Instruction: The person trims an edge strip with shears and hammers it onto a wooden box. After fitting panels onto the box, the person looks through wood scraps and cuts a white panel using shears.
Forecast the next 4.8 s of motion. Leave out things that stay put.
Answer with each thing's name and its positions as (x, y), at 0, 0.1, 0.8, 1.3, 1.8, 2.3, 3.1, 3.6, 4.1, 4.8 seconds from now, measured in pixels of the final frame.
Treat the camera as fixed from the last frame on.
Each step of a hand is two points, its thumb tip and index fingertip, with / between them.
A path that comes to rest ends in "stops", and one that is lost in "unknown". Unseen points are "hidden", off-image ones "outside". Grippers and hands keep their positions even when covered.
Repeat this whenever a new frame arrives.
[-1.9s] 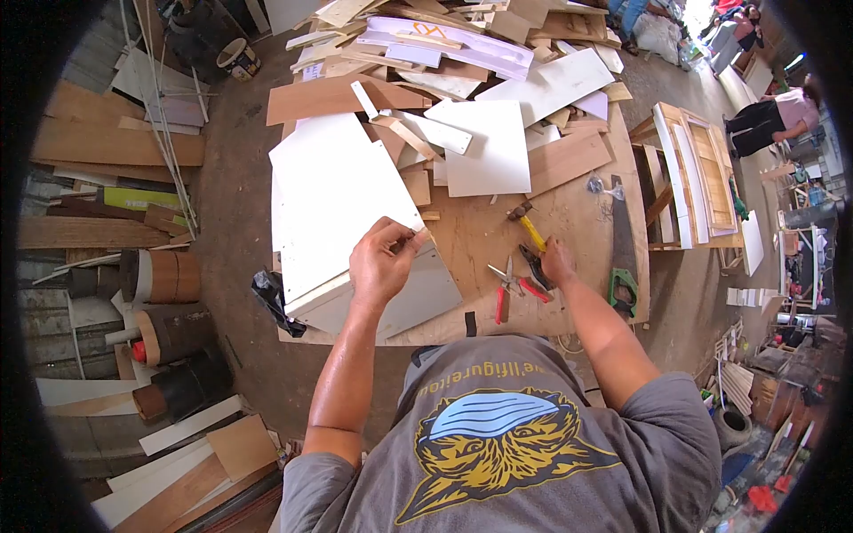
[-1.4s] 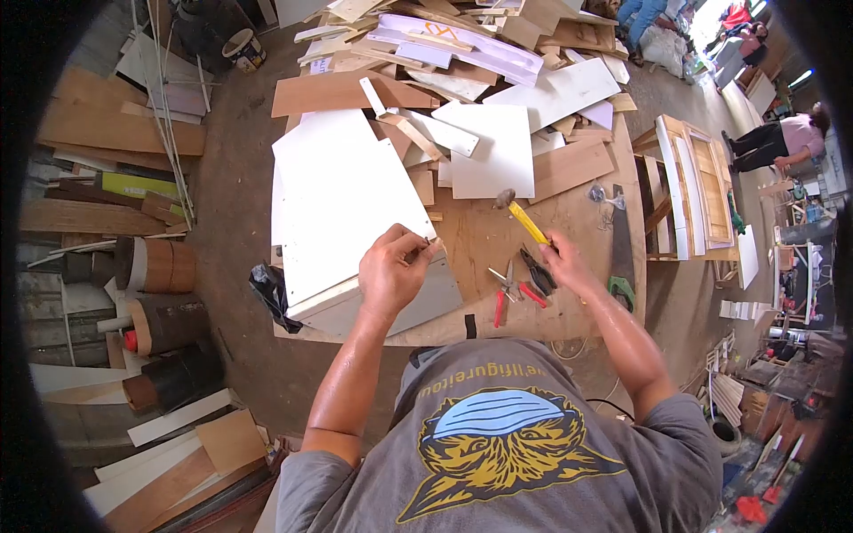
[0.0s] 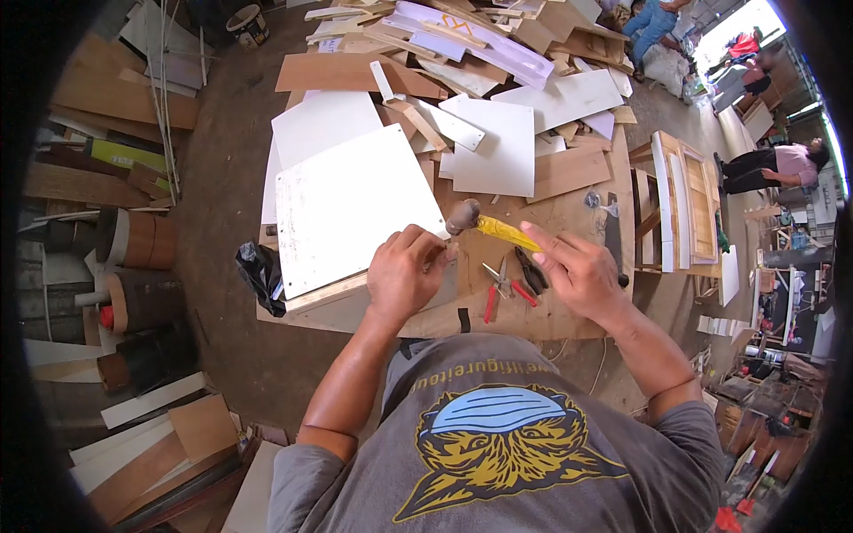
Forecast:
yellow-handled hammer: (512, 236) (512, 236) (503, 240) (510, 229) (508, 234) (453, 218) (468, 230) (516, 274) (541, 272) (513, 274)
small nail: (446, 243) (447, 242) (446, 242) (448, 241) (450, 246) (453, 255) (458, 270) stops
left hand: (451, 254)/(438, 251) (450, 253)/(437, 250) (447, 250)/(439, 248) (449, 252)/(439, 251) (450, 262)/(437, 254) (446, 266)/(433, 248) (456, 292)/(429, 226) (455, 291)/(430, 226) unknown
right hand: (541, 257)/(524, 223) (540, 256)/(525, 222) (538, 258)/(515, 226) (542, 251)/(526, 215) (538, 259)/(523, 224) (444, 240)/(458, 239) (481, 256)/(483, 240) (543, 290)/(531, 260) (559, 290)/(556, 256) (551, 289)/(534, 262)

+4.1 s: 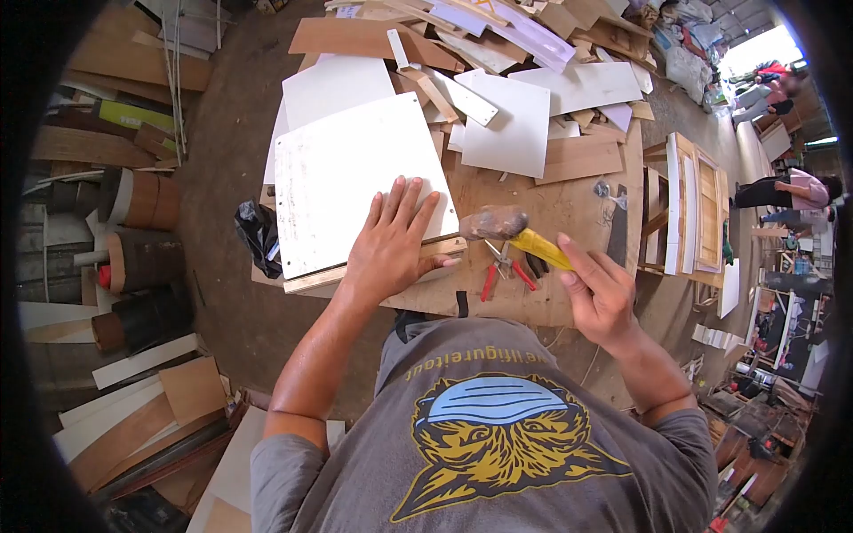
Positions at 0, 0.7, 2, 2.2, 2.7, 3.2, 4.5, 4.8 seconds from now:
yellow-handled hammer: (544, 249) (515, 249) (525, 268) (521, 247) (502, 265) (505, 258) (560, 211) (546, 228)
right hand: (561, 270)/(561, 233) (552, 271)/(538, 239) (551, 278)/(535, 247) (544, 278)/(534, 244) (533, 283)/(516, 253) (536, 277)/(524, 248) (563, 229)/(569, 219) (547, 241)/(554, 239)

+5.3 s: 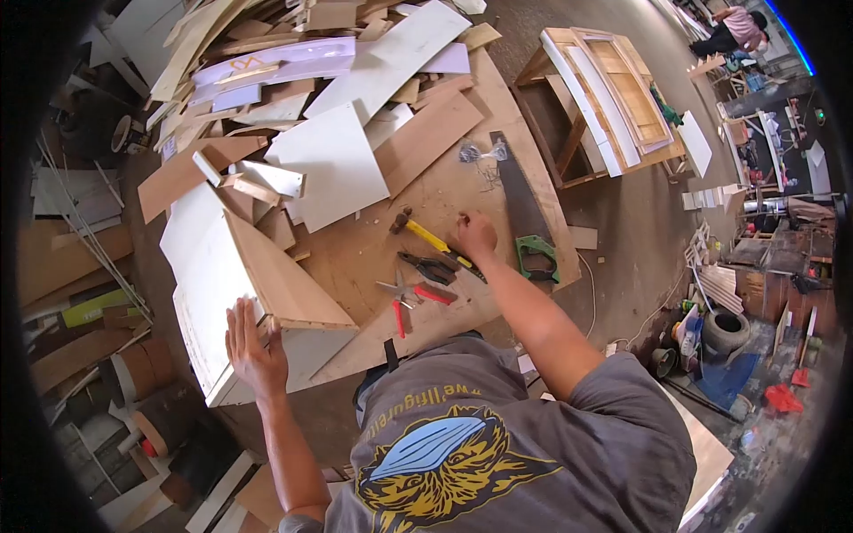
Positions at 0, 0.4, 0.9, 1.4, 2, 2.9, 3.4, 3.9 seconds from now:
small nail: hidden hidden (486, 174) (347, 233) (196, 403) (199, 399) (198, 402) (265, 350)
left hand: (276, 320)/(248, 301) (276, 310)/(251, 296) (276, 318)/(250, 303) (226, 389)/(205, 384) (223, 403)/(201, 397) (219, 408)/(202, 399) (207, 405)/(200, 402) (270, 356)/(266, 352)
right hand: (459, 220)/(462, 216) (485, 179)/(488, 176) (484, 179)/(487, 177) (344, 236)/(343, 224) (195, 404)/(196, 399) (196, 398)/(200, 392) (197, 406)/(198, 399) (268, 351)/(264, 345)

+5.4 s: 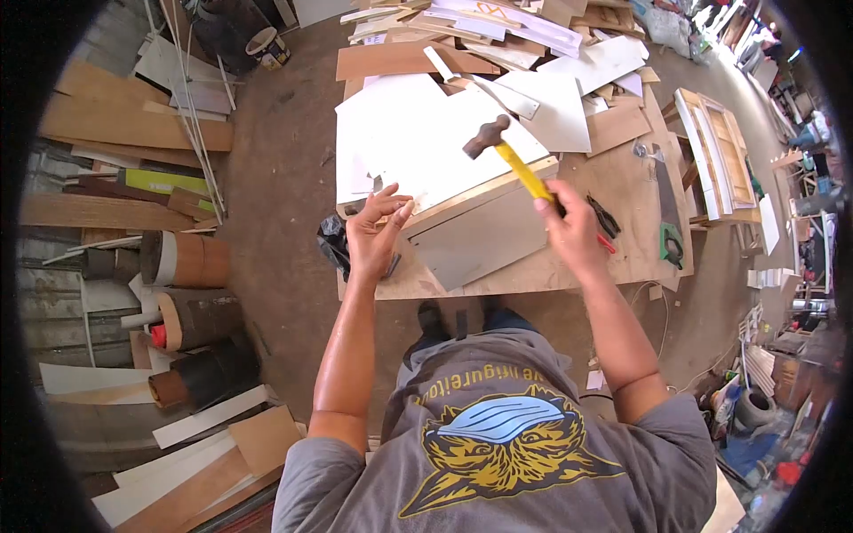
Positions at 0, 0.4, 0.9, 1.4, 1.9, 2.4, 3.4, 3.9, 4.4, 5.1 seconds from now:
yellow-handled hammer: (524, 172) (468, 196) (470, 196) (470, 201) (469, 197) (465, 200) (469, 261) (472, 262) (478, 261) (465, 265)
small nail: (414, 201) (403, 212) (407, 212) (408, 215) (407, 213) (407, 214) (425, 253) stops
left hand: (410, 207)/(409, 206) (401, 214)/(402, 219) (405, 214)/(403, 218) (405, 218)/(403, 219) (405, 215)/(403, 219) (406, 217)/(404, 220) (422, 258)/(420, 258) (423, 259)/(421, 260) (426, 268)/(419, 254) (426, 269)/(417, 257)
right hand: (538, 199)/(540, 188) (483, 220)/(489, 206) (487, 220)/(493, 204) (489, 225)/(494, 208) (490, 225)/(496, 210) (486, 227)/(491, 211) (505, 282)/(481, 248) (510, 284)/(482, 253) (509, 283)/(488, 250) (498, 290)/(477, 255)

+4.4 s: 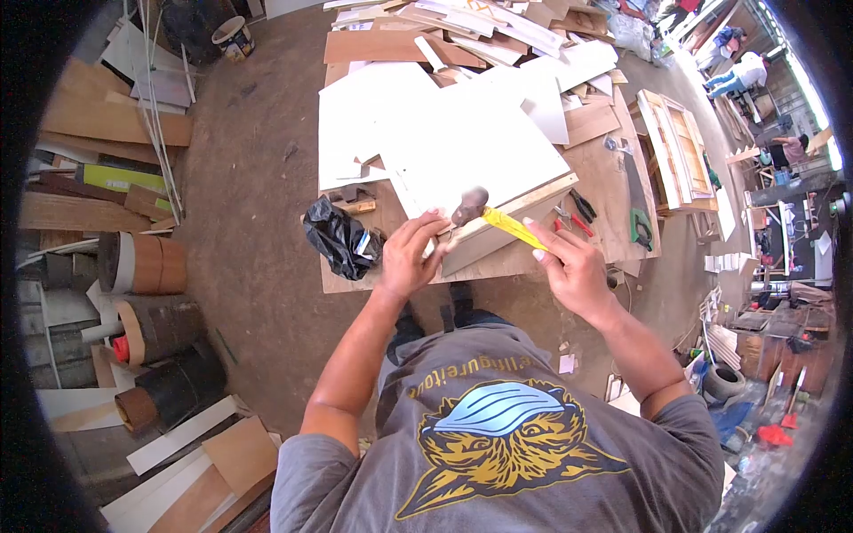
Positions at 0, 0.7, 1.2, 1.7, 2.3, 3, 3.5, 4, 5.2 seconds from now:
yellow-handled hammer: (517, 231) (502, 234) (499, 236) (494, 239) (497, 223) (490, 213) (493, 205) (488, 209) (490, 178)
left hand: (449, 244)/(443, 230) (443, 248)/(442, 233) (447, 250)/(445, 238) (445, 249)/(445, 238) (448, 249)/(443, 238) (447, 239)/(442, 224) (446, 239)/(444, 222) (447, 239)/(446, 223) (444, 237)/(415, 227)
right hand: (543, 252)/(528, 220) (533, 259)/(519, 224) (536, 261)/(517, 225) (533, 261)/(516, 228) (537, 243)/(513, 211) (525, 235)/(506, 204) (532, 229)/(507, 198) (529, 230)/(504, 203) (525, 209)/(506, 174)

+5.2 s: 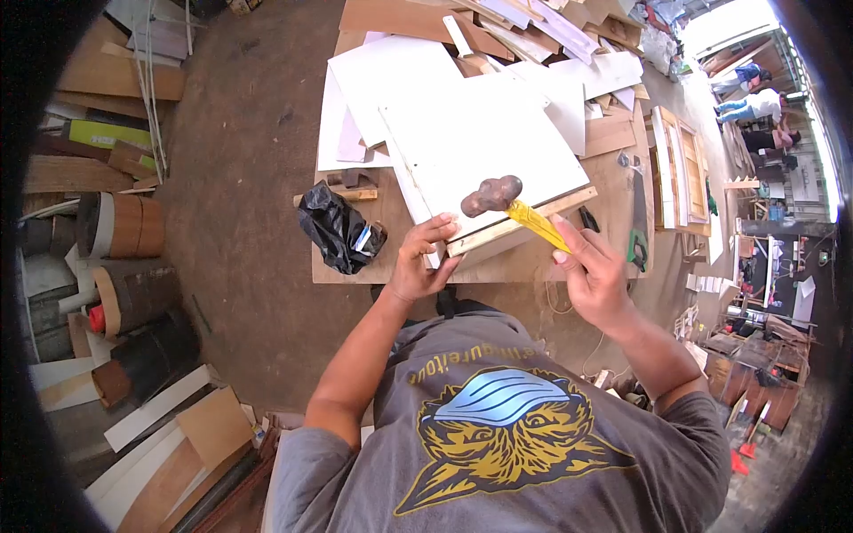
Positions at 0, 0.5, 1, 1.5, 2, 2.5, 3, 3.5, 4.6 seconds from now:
yellow-handled hammer: (538, 225) (545, 228) (533, 235) (527, 244) (529, 238) (591, 213) (608, 201) stops
red-handled shears: (571, 235) (571, 235) (571, 235) (571, 235) (571, 235) (571, 235) (571, 235) (577, 240) (595, 160)
left hand: (459, 255)/(433, 247) (458, 258)/(432, 250) (458, 261)/(434, 253) (461, 256)/(435, 246) (459, 252)/(434, 242) (460, 227)/(457, 212) (521, 203)/(517, 179) (584, 179)/(586, 156) (457, 247)/(412, 224)
right hand: (560, 254)/(551, 218) (558, 262)/(545, 227) (555, 264)/(544, 228) (554, 267)/(540, 235) (555, 264)/(539, 235) (591, 238)/(596, 230) (604, 208)/(607, 211) (565, 241)/(561, 222) (578, 195)/(583, 175)

